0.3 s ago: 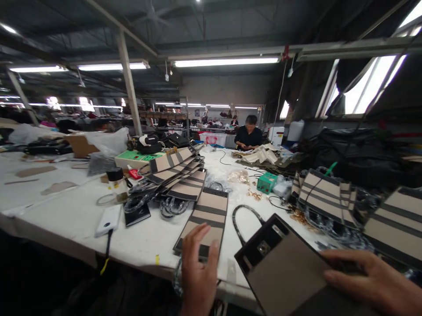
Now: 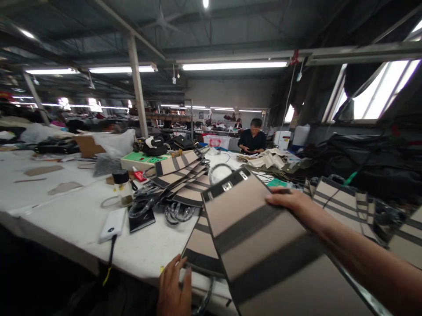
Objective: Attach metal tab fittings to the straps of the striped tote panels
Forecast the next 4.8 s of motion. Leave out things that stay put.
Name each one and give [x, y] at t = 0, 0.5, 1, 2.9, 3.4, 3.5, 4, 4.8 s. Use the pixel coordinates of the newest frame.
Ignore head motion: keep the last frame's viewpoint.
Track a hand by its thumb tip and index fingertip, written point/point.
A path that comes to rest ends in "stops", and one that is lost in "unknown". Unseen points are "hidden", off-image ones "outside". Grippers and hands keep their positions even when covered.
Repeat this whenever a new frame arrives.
striped tote panel with handles: [274, 256] [175, 173] stops
striped tote panel with handles: [201, 241] [211, 236] [221, 231] outside outside outside outside outside
tape-wrapped hand tool: hidden [218, 199] [267, 288] hidden hidden hidden hidden hidden
left hand: [186, 273]/[186, 262] [191, 266]/[183, 251] [216, 253]/[210, 240] outside outside outside/[294, 307] [281, 298]/[280, 296] [268, 296]/[274, 294]
right hand: [265, 195]/[262, 192] [209, 200]/[211, 203] [246, 249]/[249, 257] outside outside outside outside outside/[281, 290]

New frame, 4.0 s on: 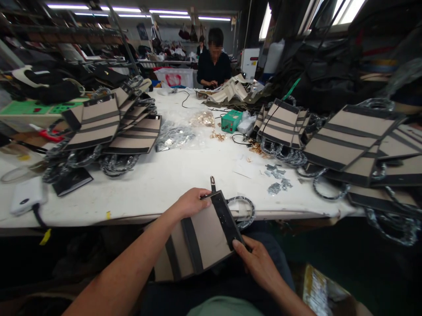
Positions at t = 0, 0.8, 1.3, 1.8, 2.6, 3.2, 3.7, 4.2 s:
striped tote panel with handles: [193, 241] [174, 231] [180, 220] [179, 222] [183, 242] [182, 229] [181, 225] [182, 238]
tape-wrapped hand tool: hidden hidden hidden hidden hidden [234, 183] [244, 189] [244, 189]
left hand: [211, 204]/[214, 202] [202, 206]/[208, 203] [206, 213]/[209, 200] [205, 213]/[210, 200] [212, 213]/[211, 198] stops
right hand: [234, 240]/[227, 248] [220, 212]/[215, 199] [220, 209]/[213, 197] [221, 209]/[213, 196] [223, 201]/[220, 190] [226, 185]/[229, 177] [276, 174]/[275, 175] [279, 171]/[278, 172]

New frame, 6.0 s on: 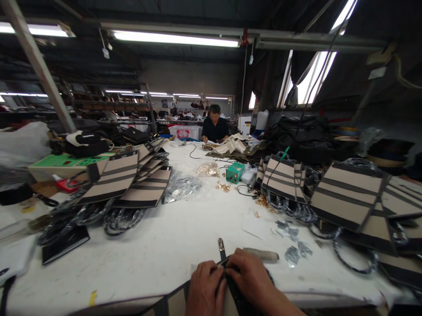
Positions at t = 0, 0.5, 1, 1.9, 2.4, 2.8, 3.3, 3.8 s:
striped tote panel with handles: [185, 304] [191, 297] [193, 292] [195, 296] [198, 287] [200, 286] outside outside
left hand: [221, 281]/[225, 270] [221, 275]/[228, 274] [221, 273]/[229, 276] [221, 274]/[227, 275] [222, 271]/[227, 273] [222, 271]/[227, 271] [226, 271]/[230, 270] [227, 271]/[230, 270]
right hand: [231, 271]/[228, 274] [234, 271]/[230, 273] [235, 271]/[231, 274] [230, 217]/[229, 211] [236, 272]/[230, 272] [235, 272]/[230, 270] [247, 252]/[246, 243] [264, 223]/[259, 228]

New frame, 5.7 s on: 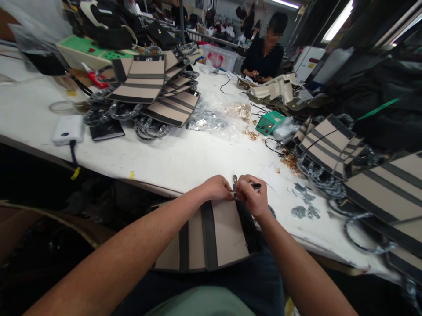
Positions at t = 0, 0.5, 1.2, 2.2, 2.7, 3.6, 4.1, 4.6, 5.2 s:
striped tote panel with handles: hidden [202, 236] [211, 220] [201, 218] [203, 217] [198, 229] [200, 229] [199, 226] [198, 225]
tape-wrapped hand tool: [251, 187] [259, 186] [252, 188] [258, 185] stops
small narrow metal plate: hidden [237, 194] [240, 199] [236, 207] [240, 197] stops
square metal backing plate: hidden hidden hidden hidden hidden [303, 207] [247, 218] [243, 217] [242, 219]
right hand: [239, 181]/[243, 193] [253, 176]/[254, 189] [243, 177]/[245, 189] [240, 200]/[237, 196] [255, 197]/[254, 190] [310, 206]/[305, 206] [249, 212]/[249, 221] [246, 212]/[248, 220] [244, 213]/[246, 216]

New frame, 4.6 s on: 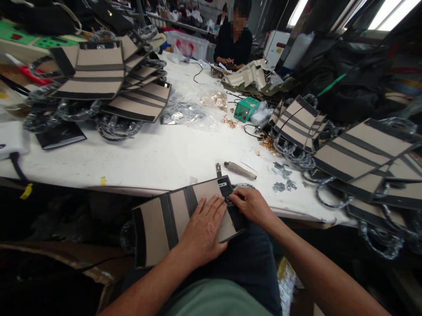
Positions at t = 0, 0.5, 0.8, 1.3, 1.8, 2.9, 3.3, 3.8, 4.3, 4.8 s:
striped tote panel with handles: [186, 219] [186, 219] [187, 219] [190, 219] [193, 215] [189, 218] [193, 216] [194, 216] [190, 219] [190, 221]
tape-wrapped hand tool: [240, 170] [240, 170] [240, 170] [238, 169] hidden [246, 190] [247, 192] [245, 189] [244, 189] [234, 195]
right hand: [231, 196]/[233, 204] [230, 198]/[231, 201] [233, 196]/[232, 198] [231, 170]/[231, 162] unknown

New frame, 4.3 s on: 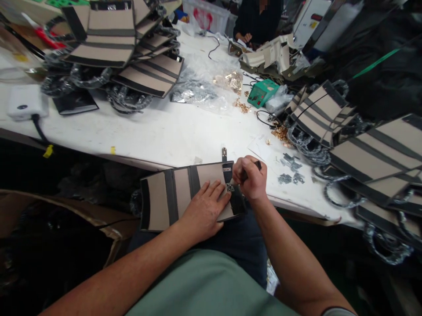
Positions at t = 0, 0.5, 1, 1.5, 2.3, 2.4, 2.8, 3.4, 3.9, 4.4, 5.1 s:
striped tote panel with handles: [190, 196] [189, 198] [189, 198] [190, 196] [190, 195] [189, 197] [187, 199] [188, 196] [190, 198] [189, 198] [130, 215]
tape-wrapped hand tool: [247, 173] [235, 178] [238, 176] [256, 181] [238, 182] [236, 182] [225, 202] [256, 186] [254, 183] [260, 156] [361, 196]
left hand: [222, 221]/[230, 195] [222, 221]/[231, 194] [222, 222]/[231, 195] [222, 222]/[230, 196] [222, 222]/[230, 197] [222, 222]/[230, 197] [223, 219]/[231, 194] [223, 224]/[229, 198] [221, 223]/[228, 199] [212, 212]/[226, 201] [88, 213]/[106, 177]
right hand: [240, 160]/[240, 175] [223, 170]/[229, 184] [233, 164]/[235, 179] [258, 167]/[257, 180] [227, 175]/[232, 187] [224, 176]/[230, 188] [211, 197]/[215, 206] [244, 175]/[243, 190] [246, 175]/[245, 189] [262, 153]/[263, 150] unknown

